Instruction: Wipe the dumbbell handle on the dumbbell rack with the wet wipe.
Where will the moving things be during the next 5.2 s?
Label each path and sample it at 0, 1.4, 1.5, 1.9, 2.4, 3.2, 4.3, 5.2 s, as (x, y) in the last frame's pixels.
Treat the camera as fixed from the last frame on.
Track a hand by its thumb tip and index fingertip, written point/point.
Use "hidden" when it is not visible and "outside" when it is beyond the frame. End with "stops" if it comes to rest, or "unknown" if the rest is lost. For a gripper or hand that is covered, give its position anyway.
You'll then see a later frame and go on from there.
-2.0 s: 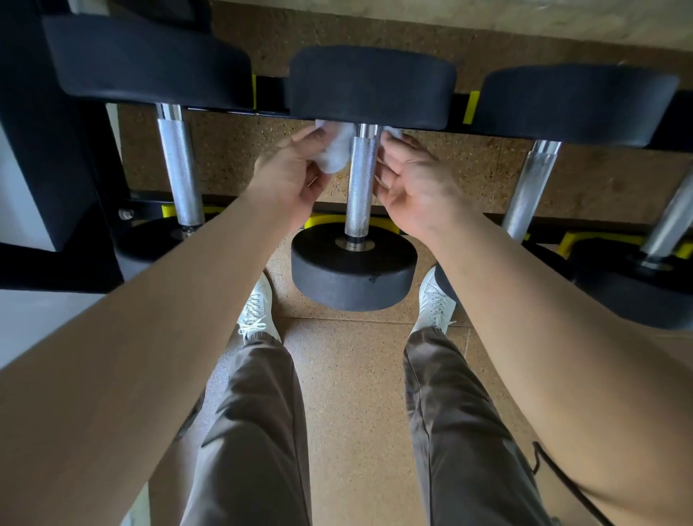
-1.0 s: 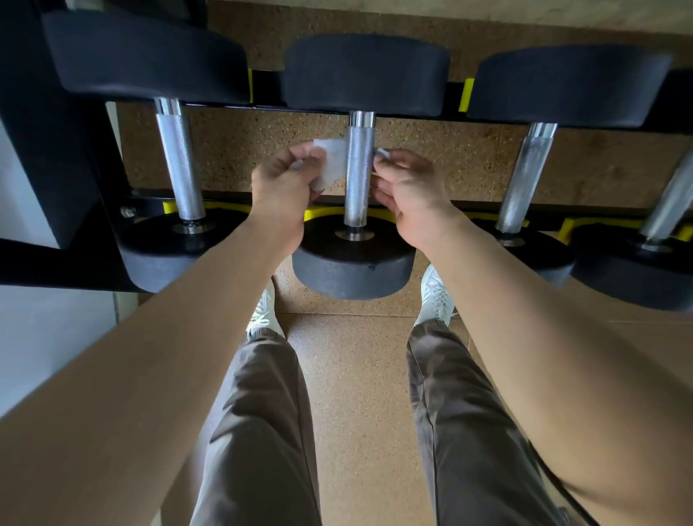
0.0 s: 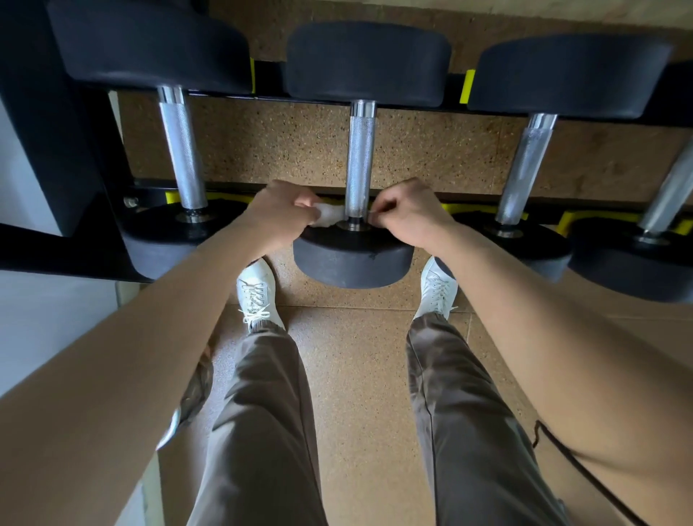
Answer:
white wet wipe: (331, 215) (187, 180) (175, 174) (164, 115) (187, 107) (195, 143) (188, 207) (167, 121)
left hand: (314, 209)/(323, 207) (166, 177)/(155, 171) (155, 169)/(142, 162) (135, 100)/(133, 112) (161, 101)/(150, 101) (161, 129)/(163, 134) (164, 199)/(159, 198) (165, 114)/(167, 116)
right hand: (366, 220)/(368, 217) (203, 180)/(211, 175) (195, 170)/(201, 166) (181, 110)/(186, 116) (214, 100)/(211, 106) (217, 139)/(217, 149) (200, 213)/(204, 213) (193, 97)/(199, 90)

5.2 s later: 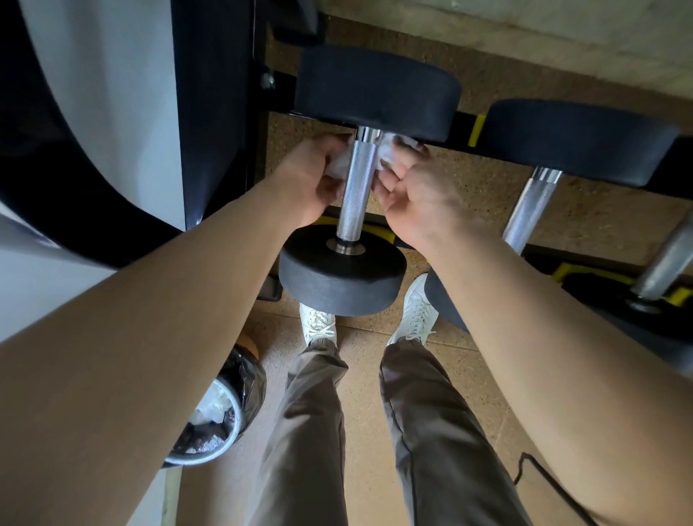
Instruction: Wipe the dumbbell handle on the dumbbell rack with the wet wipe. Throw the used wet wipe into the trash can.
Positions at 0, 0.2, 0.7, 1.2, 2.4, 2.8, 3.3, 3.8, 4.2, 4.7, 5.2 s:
white wet wipe: (346, 157) (343, 138) (345, 149) (341, 190) (359, 236) (388, 161) (363, 223) (366, 206) (385, 157) (362, 213) (339, 311)
left hand: (344, 150)/(350, 153) (328, 128)/(317, 126) (317, 146)/(315, 140) (319, 184)/(322, 174) (346, 240)/(354, 240) (357, 226)/(349, 210) (360, 221)/(350, 210) (363, 220)/(349, 200) (364, 221)/(353, 210) (354, 221)/(344, 205) (308, 340)/(324, 287)
right hand: (384, 142)/(383, 133) (374, 144)/(372, 142) (380, 158)/(381, 153) (378, 202)/(375, 201) (372, 250)/(366, 225) (391, 172)/(396, 159) (356, 236)/(359, 236) (362, 214)/(370, 245) (372, 165)/(381, 200) (366, 238)/(372, 259) (359, 327)/(381, 338)

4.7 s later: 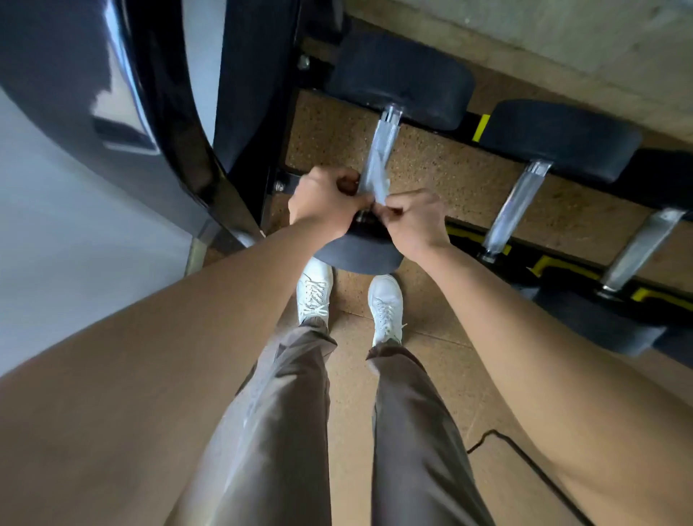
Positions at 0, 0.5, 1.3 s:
white wet wipe: (378, 184) (357, 256) (192, 425)
left hand: (369, 191)/(361, 178) (328, 278)/(348, 233) (188, 437)/(190, 431)
right hand: (378, 208)/(383, 226) (372, 273)/(389, 286) (242, 419)/(238, 423)

